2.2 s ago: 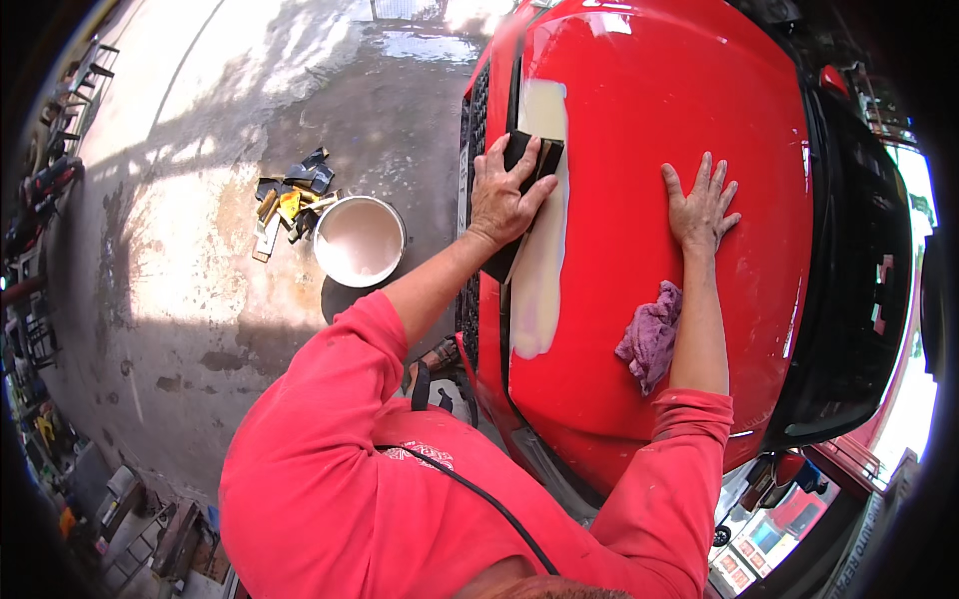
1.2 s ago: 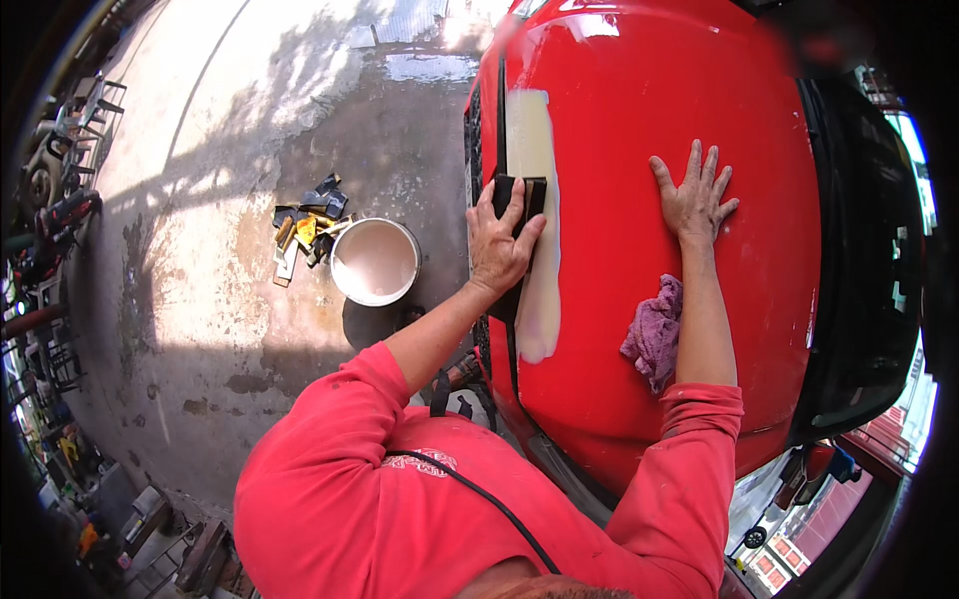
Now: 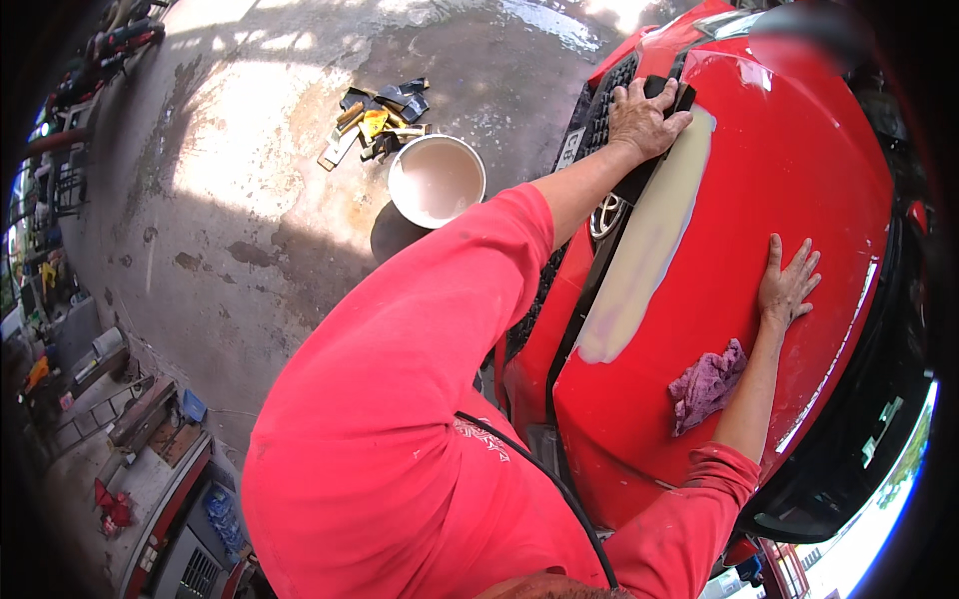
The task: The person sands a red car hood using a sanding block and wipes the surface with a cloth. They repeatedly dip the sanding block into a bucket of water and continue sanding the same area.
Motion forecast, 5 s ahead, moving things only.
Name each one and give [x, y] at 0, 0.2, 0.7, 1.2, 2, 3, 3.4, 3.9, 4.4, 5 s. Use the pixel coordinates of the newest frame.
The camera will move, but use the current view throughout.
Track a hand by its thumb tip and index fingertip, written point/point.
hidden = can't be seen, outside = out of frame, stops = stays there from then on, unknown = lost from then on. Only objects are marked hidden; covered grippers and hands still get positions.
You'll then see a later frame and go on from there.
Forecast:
black sanding block with sandpaper: [649, 138] [626, 275] [625, 247] [643, 215] [645, 192] [634, 232] [606, 265] [613, 263] [625, 248] [611, 268]
left hand: [690, 120]/[671, 85] [655, 288]/[660, 240] [657, 249]/[659, 201] [673, 219]/[684, 179] [671, 217]/[695, 179] [660, 248]/[678, 204] [625, 281]/[643, 238] [640, 269]/[651, 224] [651, 261]/[669, 215] [636, 284]/[659, 243]

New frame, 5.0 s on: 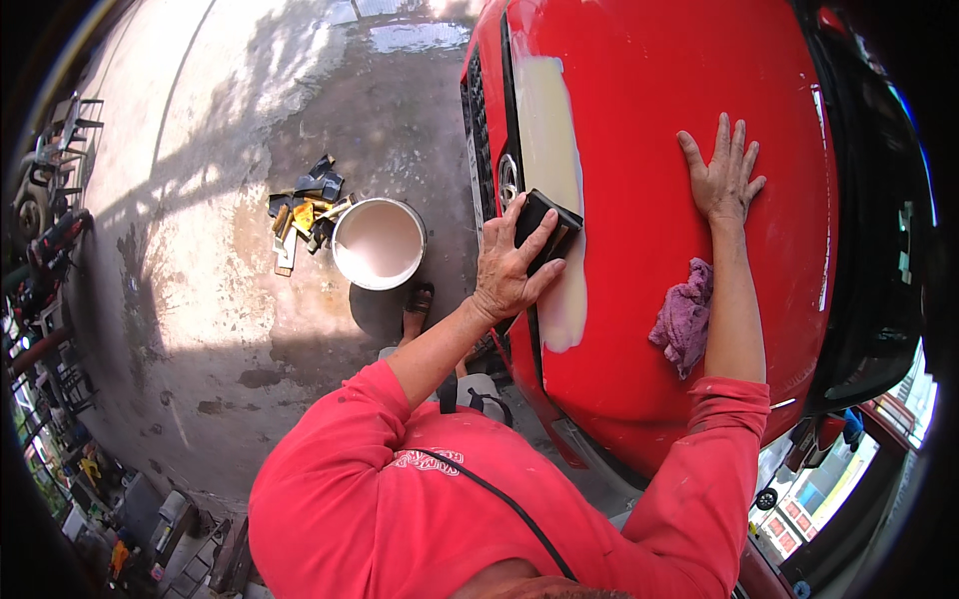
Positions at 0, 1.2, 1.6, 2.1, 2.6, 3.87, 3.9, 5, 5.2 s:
black sanding block with sandpaper: [527, 258] [505, 145] [535, 243] [533, 263] [363, 325] [353, 362] [354, 364] [513, 370] [535, 372]
purple cloth: [682, 317] [682, 317] [682, 317] [682, 317] [682, 317] [682, 317] [682, 317] [701, 285] [721, 237]
left hand: [562, 256]/[557, 207] [539, 129]/[525, 83] [568, 236]/[553, 188] [558, 283]/[568, 235] [381, 317]/[376, 285] [365, 352]/[357, 327] [365, 352]/[357, 328] [542, 368]/[537, 330] [561, 373]/[562, 341]

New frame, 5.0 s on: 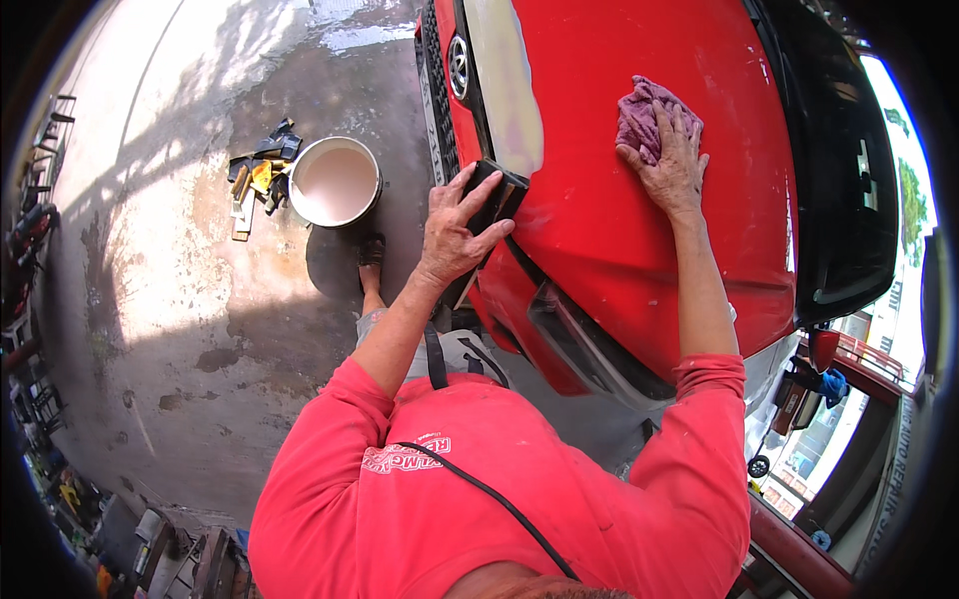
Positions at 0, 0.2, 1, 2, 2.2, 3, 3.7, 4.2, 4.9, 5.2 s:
black sanding block with sandpaper: [477, 228] [502, 232] [447, 18] [497, 104] [470, 44] [475, 193] [441, 211] [454, 155] [513, 135] [471, 71]
purple cloth: [656, 121] [664, 88] [645, 51] [657, 74] [633, 81] [619, 68] [619, 68] [619, 68] [656, 74] [675, 76]
small white block: [731, 311] [731, 311] [731, 311] [731, 311] [731, 311] [660, 250] [710, 283] [726, 319] hidden hidden
left hand: [508, 226]/[498, 175] [531, 237]/[527, 191] outside [537, 97]/[523, 52] [507, 11]/outside [481, 159]/[486, 140] [412, 142]/[485, 140] [451, 107]/[475, 117] [543, 119]/[518, 82] [505, 35]/[476, 12]
right hand: [617, 151]/[656, 104] [618, 100]/[664, 67] [599, 67]/[647, 38] [622, 85]/[665, 64] [586, 95]/[644, 71] [654, 228]/[645, 219] [703, 273]/[704, 277] [678, 194]/[751, 177] [626, 80]/[652, 57] [638, 89]/[676, 64]

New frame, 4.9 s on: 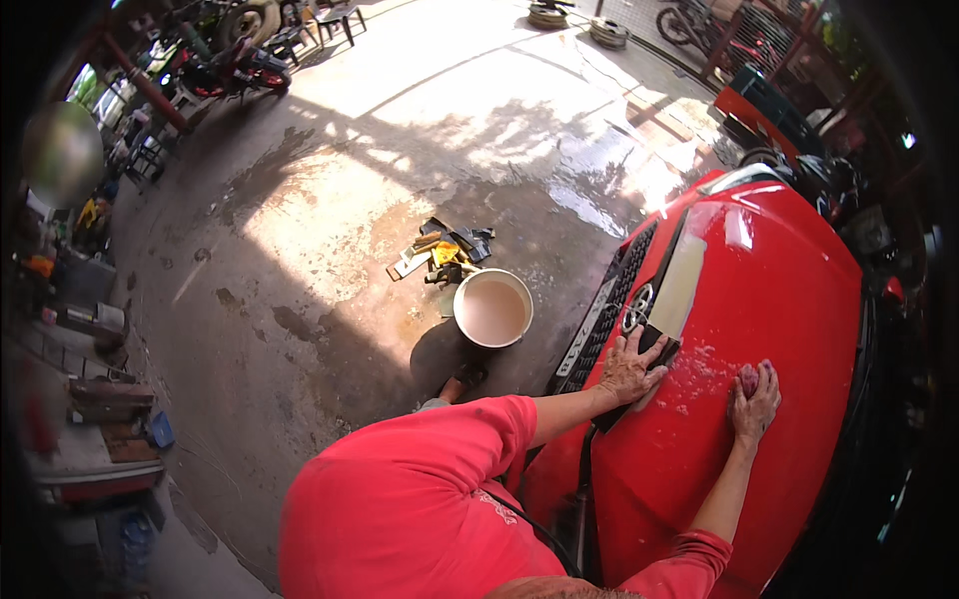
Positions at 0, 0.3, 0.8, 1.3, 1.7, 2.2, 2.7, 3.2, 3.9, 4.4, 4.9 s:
black sanding block with sandpaper: [635, 377] [640, 315] [647, 312] [651, 301] [623, 372] [628, 356] [632, 381] [633, 352] [656, 292] [645, 276] [644, 286]
purple cloth: [752, 380] [765, 386] [765, 386] [767, 390] [767, 397] [766, 394] [766, 403] [773, 397] [780, 379] [784, 365] [784, 364]
left hand: [660, 379]/[662, 343] [675, 304]/[669, 273] [682, 292]/[673, 264] [687, 285]/[681, 255] [648, 375]/[661, 339] [661, 343]/[658, 310] [651, 392]/[669, 356] [657, 350]/[665, 315] [679, 291]/[681, 260] [672, 263]/[666, 238] [670, 280]/[668, 250]
right hand: [731, 377]/[759, 365] [735, 387]/[773, 376] [734, 382]/[774, 370] [739, 384]/[777, 373] [742, 391]/[781, 384] [735, 389]/[773, 380] [732, 401]/[773, 391] [750, 387]/[782, 395] unknown

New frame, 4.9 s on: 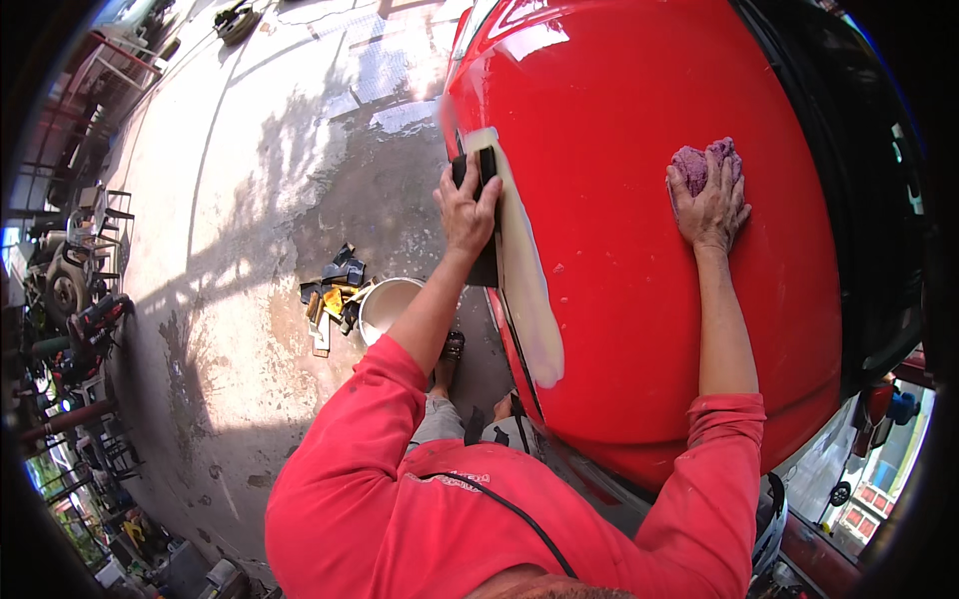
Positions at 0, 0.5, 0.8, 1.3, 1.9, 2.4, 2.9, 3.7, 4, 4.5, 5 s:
black sanding block with sandpaper: [478, 214] [460, 176] [521, 242] [491, 248] [481, 191] [478, 178] [484, 178] [569, 338] [496, 276] [521, 321] [543, 359]
purple cloth: [704, 168] [693, 158] [700, 166] [702, 167] [704, 167] [711, 169] [711, 166] [703, 159] [697, 148] stops
left hand: [498, 183]/[471, 154] [480, 141]/[459, 110] [548, 229]/[537, 182] [519, 237]/[507, 191] [510, 178]/[498, 135] [505, 158]/[489, 122] [503, 140]/[472, 114] [605, 332]/[598, 290] [512, 237]/[484, 209] [538, 289]/[505, 258] [569, 342]/[547, 306]

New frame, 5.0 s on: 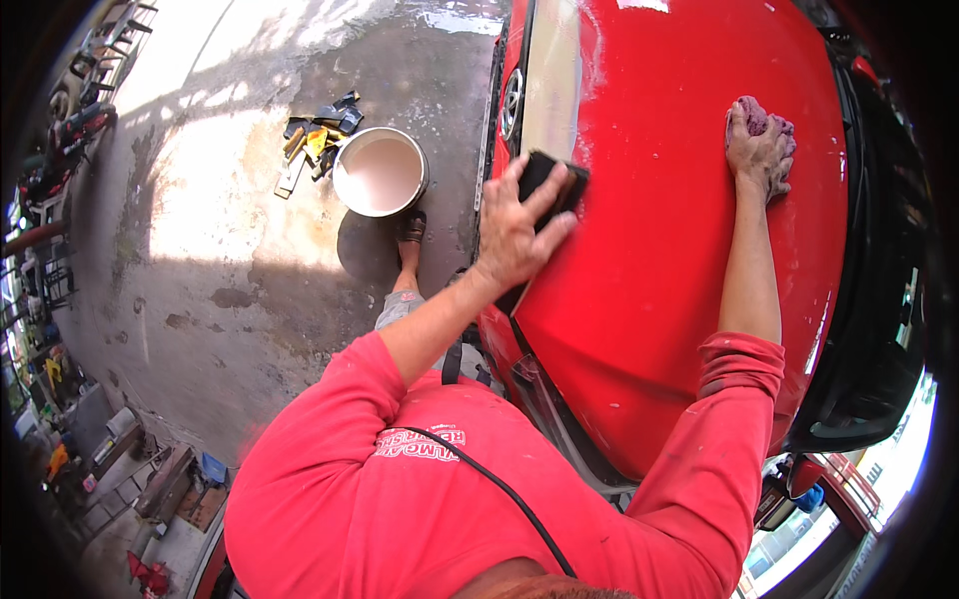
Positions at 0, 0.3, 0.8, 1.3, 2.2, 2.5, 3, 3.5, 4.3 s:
black sanding block with sandpaper: [533, 229] [497, 162] [494, 85] [522, 37] [539, 43] [545, 82] [578, 73] [553, 78] [494, 34]
purple cloth: [758, 121] [757, 120] [756, 118] [762, 131] [766, 147] [767, 155] [767, 157] [767, 158] [758, 134]
left hand: [570, 223]/[562, 172] [529, 133]/[509, 92] [525, 53]/[509, 23] [559, 12]/outside [572, 45]/[578, 7] [582, 85]/[586, 41] [620, 73]/[620, 29] [590, 87]/[598, 42] [508, 12]/outside

